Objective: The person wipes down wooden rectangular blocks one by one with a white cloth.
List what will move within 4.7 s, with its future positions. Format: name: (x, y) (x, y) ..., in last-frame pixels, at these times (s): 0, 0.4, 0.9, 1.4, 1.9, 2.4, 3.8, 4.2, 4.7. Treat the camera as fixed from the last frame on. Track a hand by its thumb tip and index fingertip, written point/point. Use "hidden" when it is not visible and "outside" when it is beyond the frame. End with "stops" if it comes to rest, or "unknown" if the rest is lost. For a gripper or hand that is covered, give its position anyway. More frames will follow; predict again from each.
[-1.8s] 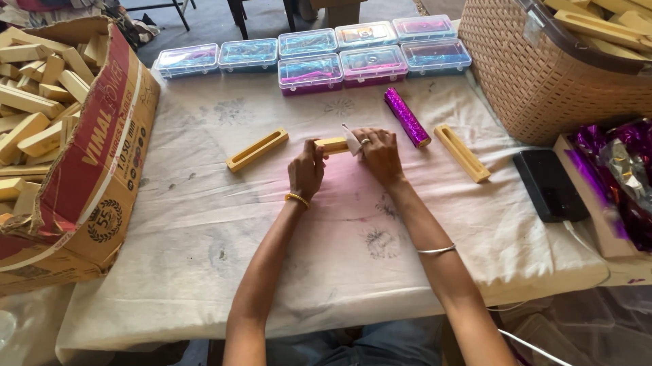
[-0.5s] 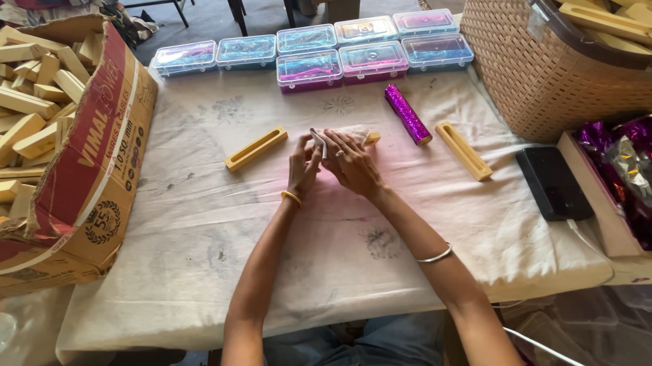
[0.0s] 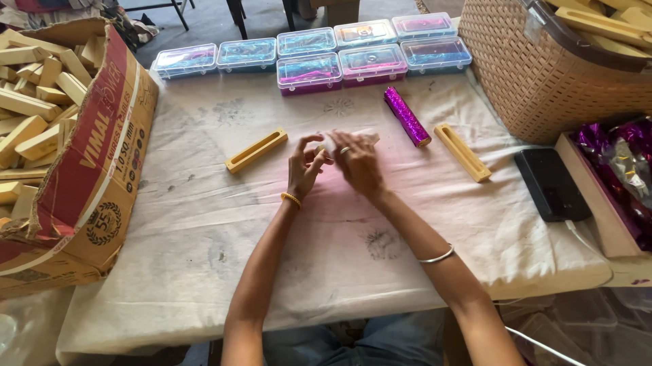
white cloth: (345, 143) (370, 143) (361, 149) (345, 148) (362, 144) (363, 140) (353, 147) (358, 145) (363, 147)
left hand: (323, 150)/(321, 138) (319, 142)/(319, 137) (321, 144)/(321, 144) (316, 143)/(319, 141) (319, 141)/(324, 139) (312, 138)/(315, 143) (316, 143)/(321, 143) stops
right hand: (338, 146)/(335, 130) (367, 146)/(364, 134) (362, 149)/(359, 141) (325, 165)/(322, 142) (348, 147)/(348, 136) (353, 148)/(352, 130) (328, 161)/(334, 137) (338, 154)/(343, 135) (347, 152)/(356, 135)

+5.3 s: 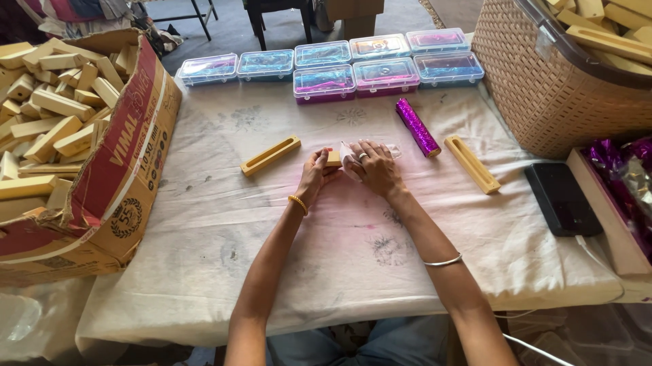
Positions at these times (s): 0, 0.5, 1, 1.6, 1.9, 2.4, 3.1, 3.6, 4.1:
white cloth: (365, 154) (358, 158) (376, 157) (373, 157) (352, 161) (361, 160) (345, 158) (347, 158) (358, 158)
left hand: (325, 150)/(332, 151) (327, 151)/(333, 151) (329, 150)/(334, 150) (330, 150)/(335, 150) (331, 152)/(334, 151) (342, 157)/(344, 151) (323, 151)/(331, 145) (331, 156)/(334, 144) (313, 148)/(314, 139)
right hand: (348, 163)/(355, 143) (340, 168)/(340, 146) (367, 150)/(368, 144) (365, 151)/(370, 145) (340, 163)/(341, 146) (347, 164)/(354, 157) (335, 166)/(333, 158) (349, 158)/(353, 154) (359, 161)/(363, 155)

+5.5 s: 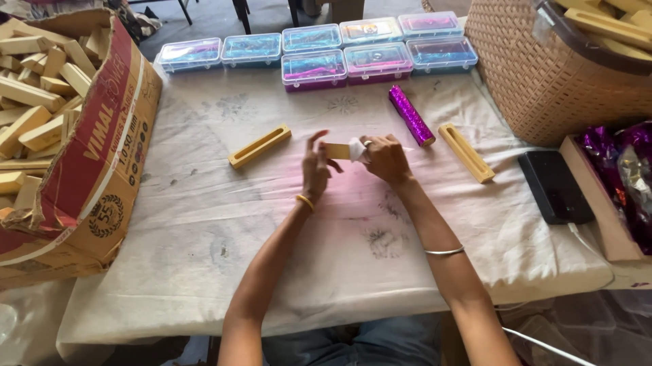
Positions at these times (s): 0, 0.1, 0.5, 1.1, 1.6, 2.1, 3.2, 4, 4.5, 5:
white cloth: (360, 149) (365, 150) (357, 150) (367, 135) (375, 130) (373, 141) (365, 139) (347, 150) (355, 151) (355, 151)
left hand: (320, 142)/(326, 132) (310, 141)/(317, 133) (319, 139)/(326, 134) (324, 139)/(329, 136) (340, 145)/(341, 144) (325, 143)/(332, 151) (336, 149)/(310, 139) (345, 157)/(326, 142) (342, 161)/(335, 149) (344, 163)/(336, 153)
right hand: (361, 147)/(361, 140) (365, 151)/(368, 144) (353, 155)/(359, 140) (370, 133)/(369, 152) (378, 128)/(375, 133) (375, 138)/(379, 131) (356, 144)/(368, 136) (344, 152)/(346, 147) (332, 159)/(343, 149) (336, 157)/(342, 154)

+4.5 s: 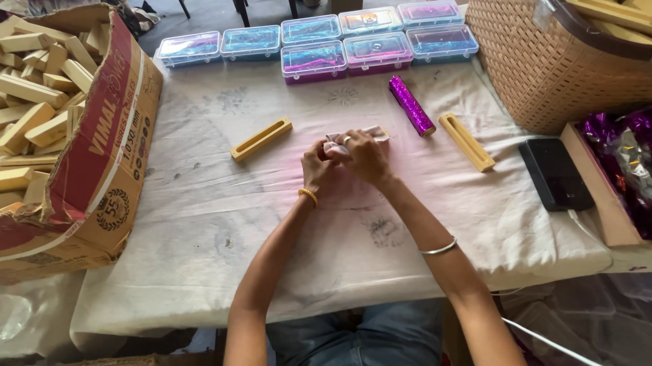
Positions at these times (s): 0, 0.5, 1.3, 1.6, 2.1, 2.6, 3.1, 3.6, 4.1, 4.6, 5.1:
slotted wooden block: (354, 145) (356, 143) (359, 143) (352, 144) (357, 145) (355, 143) (360, 141) (357, 142) (356, 139) (354, 140) (344, 135)
white cloth: (352, 142) (353, 142) (383, 127) (351, 140) (361, 138) (367, 131) (376, 129) (384, 129) (389, 124) (364, 116) (367, 131)
left hand: (340, 153)/(333, 141) (342, 155)/(333, 145) (347, 157)/(336, 145) (339, 155)/(330, 147) (347, 158)/(339, 148) (347, 156)/(340, 140) (346, 156)/(339, 141) (345, 156)/(337, 143) (344, 153)/(335, 140) (343, 148)/(335, 134) (324, 137)/(312, 122)
right hand: (330, 151)/(341, 141) (334, 149)/(340, 146) (364, 128)/(367, 134) (332, 148)/(337, 144) (343, 142)/(350, 143) (355, 137)/(358, 139) (358, 134)/(363, 137) (363, 130)/(368, 130) (362, 131)/(369, 132) (367, 117)/(370, 113) (364, 131)/(363, 125)

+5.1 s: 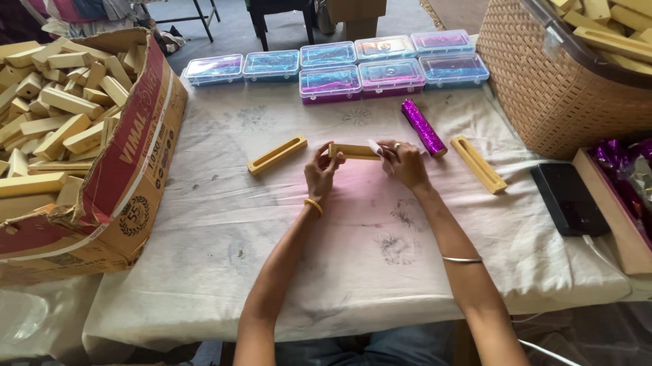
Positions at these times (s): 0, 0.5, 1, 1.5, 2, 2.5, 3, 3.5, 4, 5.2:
slotted wooden block: (360, 153) (371, 154) (371, 152) (372, 154) (370, 153) (372, 153) (370, 154) (358, 152) (370, 161) (374, 163)
white cloth: (382, 149) (361, 154) (360, 155) (373, 153) (381, 154) (385, 152) (377, 153) (381, 151) (364, 165) (351, 172)
left hand: (340, 154)/(329, 139) (356, 165)/(351, 140) (358, 164)/(353, 140) (359, 164)/(351, 139) (351, 161)/(338, 137) (354, 161)/(343, 139) (352, 163)/(344, 143) (327, 152)/(333, 145) (334, 150)/(337, 148) (332, 152)/(343, 152)
right hand: (379, 150)/(378, 143) (368, 155)/(366, 146) (360, 160)/(362, 142) (373, 157)/(378, 150) (382, 156)/(384, 151) (389, 155)/(390, 145) (379, 156)/(380, 146) (376, 155)/(385, 142) (345, 170)/(342, 155) (339, 175)/(343, 157)

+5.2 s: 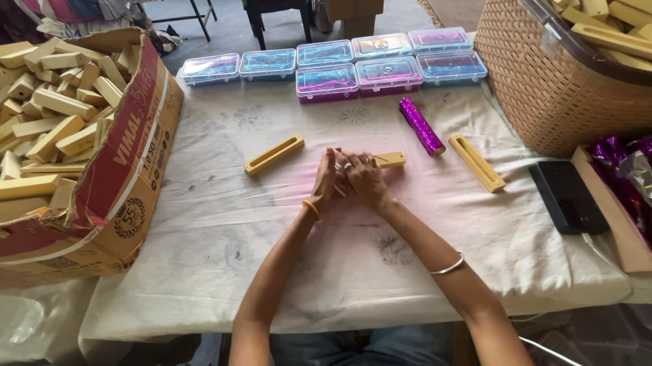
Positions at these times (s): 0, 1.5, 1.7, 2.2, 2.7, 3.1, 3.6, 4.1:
slotted wooden block: (370, 162) (345, 160) (359, 163) (347, 159) (357, 160) (352, 151) (327, 139) (357, 171)
white cloth: (346, 171) (363, 168) (355, 170) (367, 163) (382, 151) (385, 153) (357, 161) (369, 138)
left hand: (327, 151)/(339, 150) (316, 144)/(317, 142) (337, 149)/(338, 148) (314, 144)/(325, 143) (336, 148)/(339, 154) (345, 147)/(336, 139) (330, 148)/(338, 142) (342, 160)/(361, 168)
right hand: (335, 174)/(338, 156) (357, 167)/(362, 150) (352, 170)/(359, 154) (362, 169)/(366, 154) (385, 142)/(388, 129) (392, 130)/(383, 148) (354, 155)/(357, 154) (362, 150)/(368, 123)

